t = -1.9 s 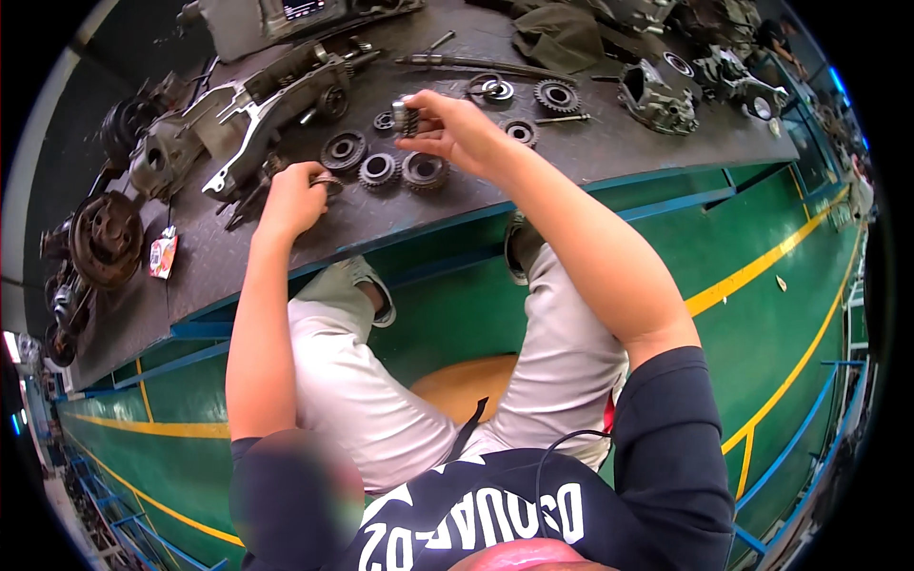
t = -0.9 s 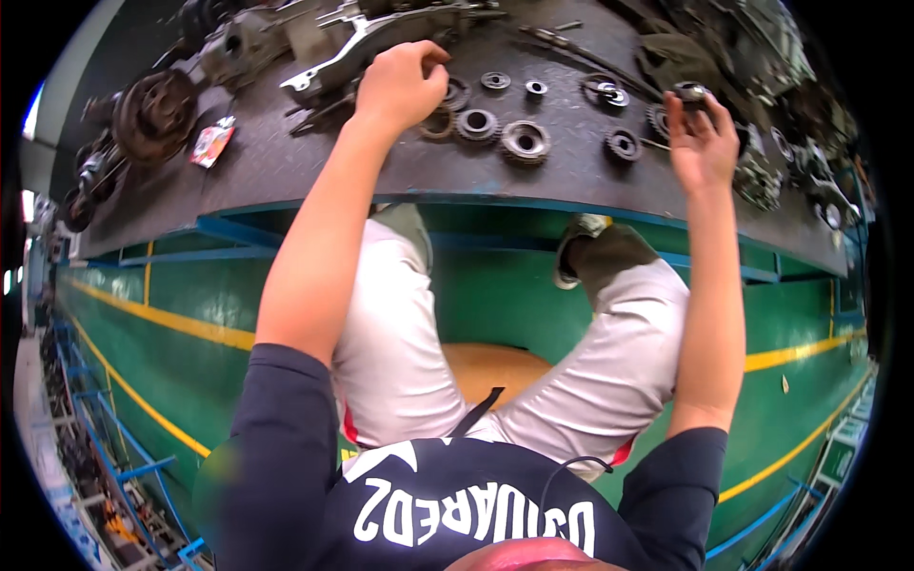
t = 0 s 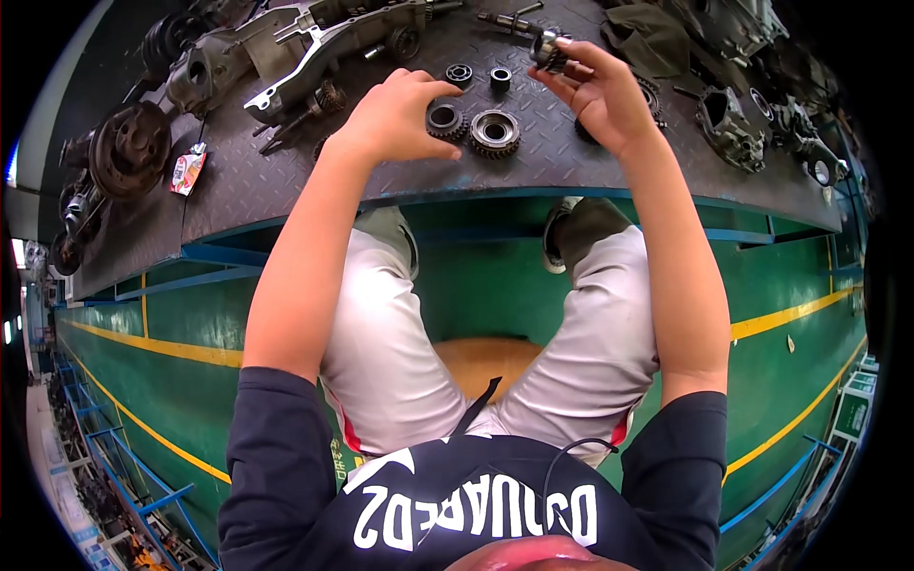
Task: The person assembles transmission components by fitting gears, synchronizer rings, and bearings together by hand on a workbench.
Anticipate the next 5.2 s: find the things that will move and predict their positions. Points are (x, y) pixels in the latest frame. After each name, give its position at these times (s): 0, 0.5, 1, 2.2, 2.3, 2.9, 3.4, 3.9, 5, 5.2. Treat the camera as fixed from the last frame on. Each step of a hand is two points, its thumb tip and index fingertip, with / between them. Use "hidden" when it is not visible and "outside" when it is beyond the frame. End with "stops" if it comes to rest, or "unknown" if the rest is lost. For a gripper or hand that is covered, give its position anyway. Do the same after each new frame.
small helical gear with silver cone: (550, 51) (487, 58) (437, 58) (503, 81) (496, 85) (480, 76) (494, 80) (461, 76) (426, 86) (418, 90)
brass synchronizer ring: hidden hidden hidden hidden hidden (480, 75) (494, 79) (460, 76) (421, 83) (413, 88)
dark internally splined sleeve: (399, 127) (397, 130) (331, 150) stops
left hand: (443, 146)/(453, 92) (407, 129)/(398, 110) (418, 53)/(402, 56) (495, 105)/(504, 55) (492, 110)/(500, 61) (483, 102)/(475, 48) (468, 68)/(488, 68) (436, 67)/(458, 73) (399, 81)/(434, 81) (395, 87)/(421, 85)
right hand: (566, 43)/(550, 48) (494, 47)/(482, 51) (433, 71)/(447, 47) (532, 76)/(500, 74) (523, 78)/(489, 77) (504, 66)/(465, 62) (516, 66)/(499, 61) (473, 55)/(462, 50) (568, 75)/(563, 55) (576, 81)/(575, 70)

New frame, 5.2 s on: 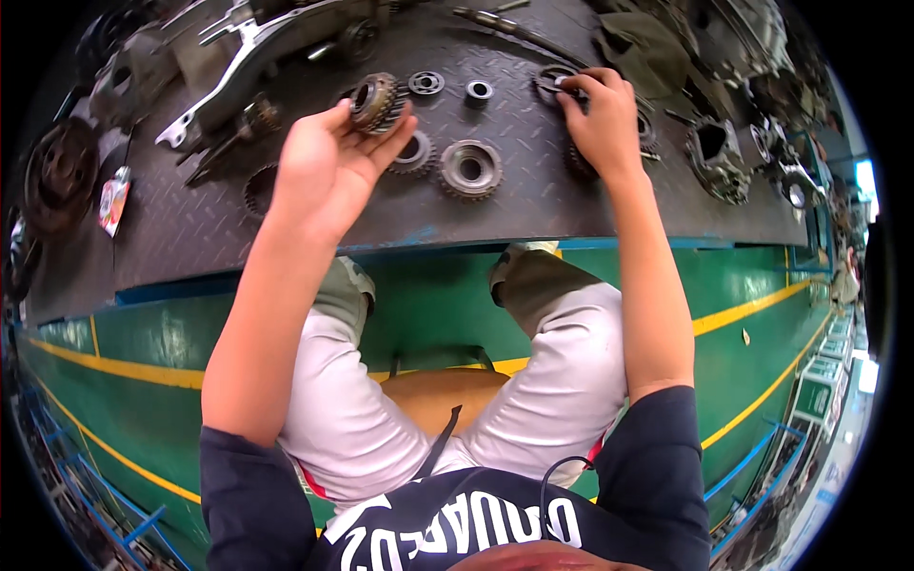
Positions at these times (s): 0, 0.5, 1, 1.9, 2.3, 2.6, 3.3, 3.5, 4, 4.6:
small helical gear with silver cone: (378, 104) (341, 113) (318, 111) (366, 186) (366, 180) (363, 178) (383, 185) (384, 186) (382, 190) (383, 160)
brass synchronizer ring: (371, 101) hidden hidden (366, 185) (366, 180) (365, 178) (385, 184) (386, 186) (384, 190) (384, 159)
gray-bronze synchronizer ring: (556, 83) (529, 101) (515, 115) (506, 121) stops
small dark splined hub gear: (590, 159) (590, 159) (590, 159) (590, 159) (569, 163) (547, 166) (544, 127) (557, 123) (537, 164) (538, 191)
left hand: (349, 101)/(382, 97) (320, 87)/(379, 82) (299, 65)/(350, 73) (385, 217)/(365, 165) (378, 212)/(366, 157) (375, 209)/(368, 154) (383, 213)/(383, 158) (384, 213)/(384, 157) (378, 218)/(378, 165) (410, 195)/(399, 128)
right hand: (566, 95)/(566, 83) (549, 87)/(547, 85) (534, 100)/(535, 95) (599, 128)/(596, 107) (566, 182)/(563, 135) (546, 187)/(541, 141) (562, 130)/(541, 97) (563, 131)/(558, 88) (539, 186)/(527, 136) (547, 238)/(548, 194)

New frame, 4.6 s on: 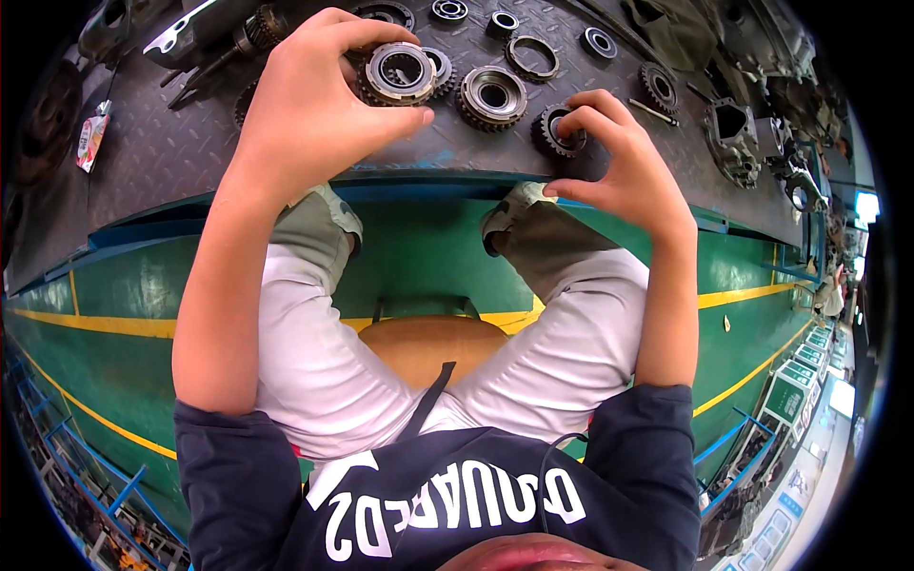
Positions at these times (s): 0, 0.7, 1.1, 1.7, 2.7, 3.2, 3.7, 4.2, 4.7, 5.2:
small helical gear with silver cone: (397, 74) (379, 74) (392, 30) (384, 10) (378, 68) (456, 98) (471, 95) (362, 43) (344, 79) (341, 84)
brass synchronizer ring: (398, 73) (381, 72) (386, 30) hidden hidden hidden hidden (367, 42) (344, 76) (423, 121)
small dark splined hub gear: (560, 130) (571, 113) (601, 105) (596, 86) (600, 102) stops
small bronze synchronizer ring: (555, 107) (555, 107) (595, 117) (604, 87) hidden hidden hidden hidden hidden hidden
needle roller bearing: hidden hidden hidden hidden hidden hidden (503, 78) (562, 94) (563, 90) hidden
left hand: (424, 114)/(419, 43) (403, 108)/(403, 38) (446, 79)/outside outside/(434, 3) (389, 23)/(413, 67) (453, 47)/(473, 95) (479, 41)/(493, 87) (399, 49)/(372, 39) (366, 99)/(341, 52) (425, 155)/(422, 92)
right hand: (562, 182)/(568, 136) (585, 130)/(595, 101) (609, 117)/(620, 96) (627, 87)/(602, 72) (591, 117)/(594, 95) (476, 131)/(460, 98) (517, 105)/(530, 62) (573, 106)/(578, 94) (571, 100)/(562, 74) (494, 124)/(506, 47)

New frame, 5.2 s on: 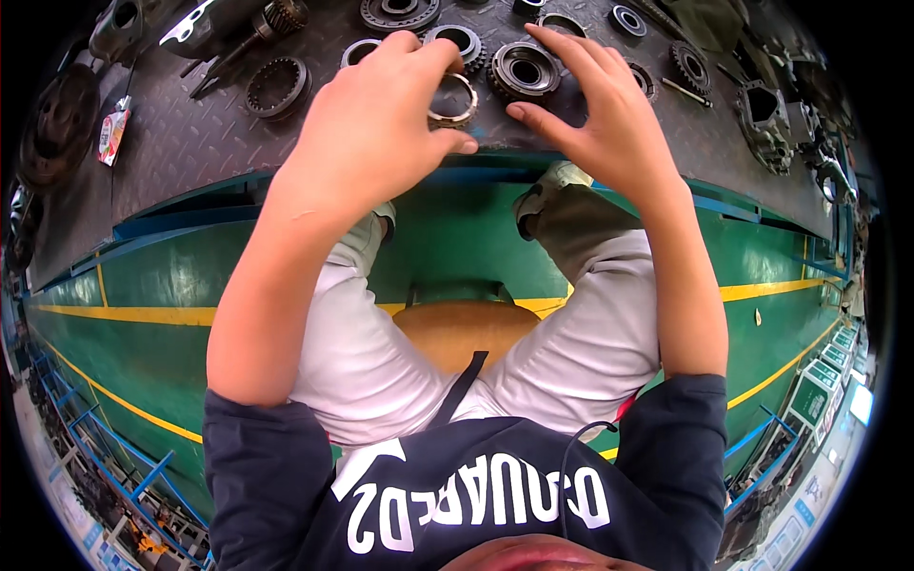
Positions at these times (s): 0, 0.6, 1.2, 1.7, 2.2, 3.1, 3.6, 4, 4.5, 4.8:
brass synchronizer ring: (450, 100) (422, 102) (432, 108) stops
needle roller bearing: hidden hidden hidden hidden hidden hidden hidden (528, 39) (525, 59) (524, 64)
large steel gear with recessed face: (524, 73) (574, 75) (555, 78) (559, 79) (553, 88) (535, 50) (522, 13) (501, 67) (521, 68) (526, 71)
left hand: (454, 134)/(447, 71) (417, 120)/(423, 60) (457, 101)/(455, 60) (530, 111)/(537, 45) (547, 116)/(523, 63) (522, 92)/(533, 22) (519, 57)/(519, 1) (503, 98)/(498, 27) (501, 93)/(506, 28) (458, 75)/(462, 18)
right hand: (523, 102)/(530, 23) (566, 96)/(570, 36) (550, 99)/(561, 42) (558, 95)/(570, 45) (582, 56)/(625, 3) (587, 107)/(578, 58) (524, 63)/(529, 27) (529, 66)/(536, 17) (551, 61)/(537, 29) (560, 78)/(551, 52)

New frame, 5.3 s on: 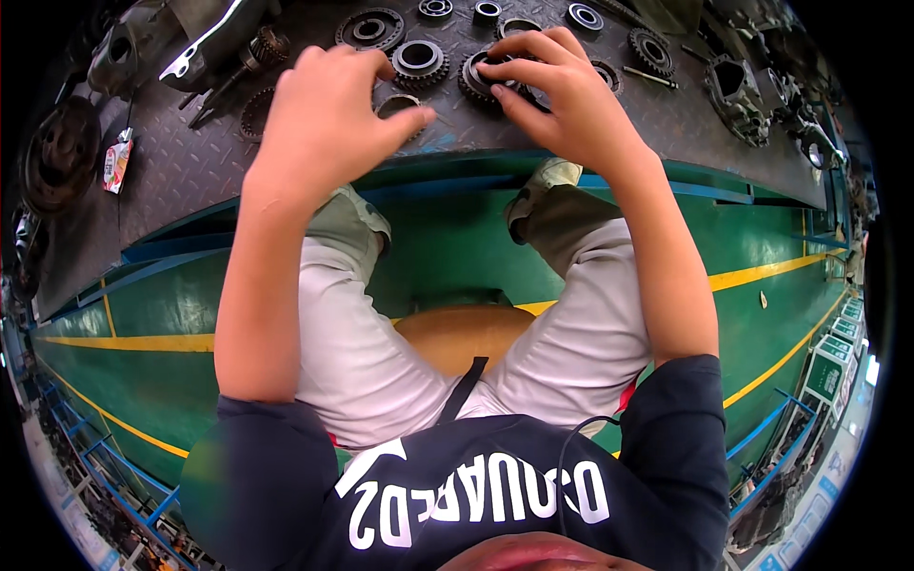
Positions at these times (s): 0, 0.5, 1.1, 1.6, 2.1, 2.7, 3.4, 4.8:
brass synchronizer ring: (401, 114) (429, 100) (500, 67) (414, 119) (392, 109) stops
needle roller bearing: (494, 69) hidden hidden hidden (574, 43) stops
thin dark synchronizer ring: (547, 86) (547, 86) (549, 89) (552, 99) (560, 96) (518, 54) (491, 72) (496, 72)
left hand: (414, 112)/(381, 74) (431, 117)/(417, 73) (513, 91)/(501, 43) (410, 141)/(412, 95) (362, 111)/(382, 52) (324, 110)/(301, 57) (365, 73)/(359, 33) (371, 38)/(349, 16)
right hand: (506, 92)/(485, 69) (560, 84)/(547, 42) (556, 89)/(549, 52) (537, 50)/(540, 34) (552, 111)/(542, 56) (528, 83)/outside (472, 95)/(465, 41) (499, 99)/(496, 43)

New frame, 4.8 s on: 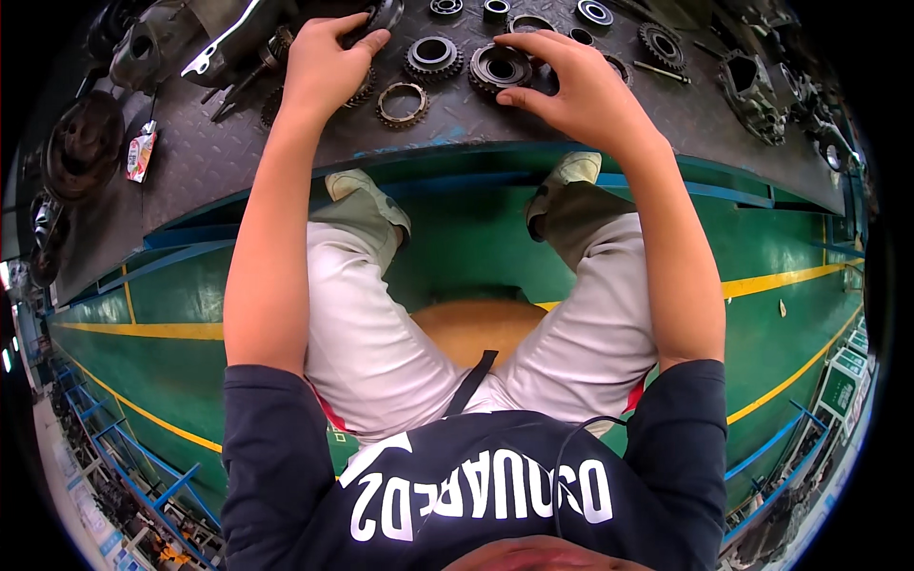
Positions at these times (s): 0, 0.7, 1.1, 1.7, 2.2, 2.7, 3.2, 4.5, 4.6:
large dark synchronizer hub assembly: (376, 19) (496, 60) (505, 64) (499, 64) (503, 65) (505, 55) (505, 60) stops
left hand: (383, 37)/(362, 16) (475, 90)/(495, 56) (483, 89)/(503, 58) (478, 84)/(469, 26) (481, 98)/(484, 60) (468, 89)/(483, 56) (468, 89)/(485, 56) (312, 51)/(307, 27) (285, 79)/(280, 57)
right hand: (507, 93)/(502, 38) (524, 102)/(521, 34) (524, 99)/(517, 25) (525, 109)/(515, 53) (528, 103)/(514, 22) (513, 95)/outside (514, 99)/outside (507, 98)/(491, 19) (504, 94)/(490, 16)

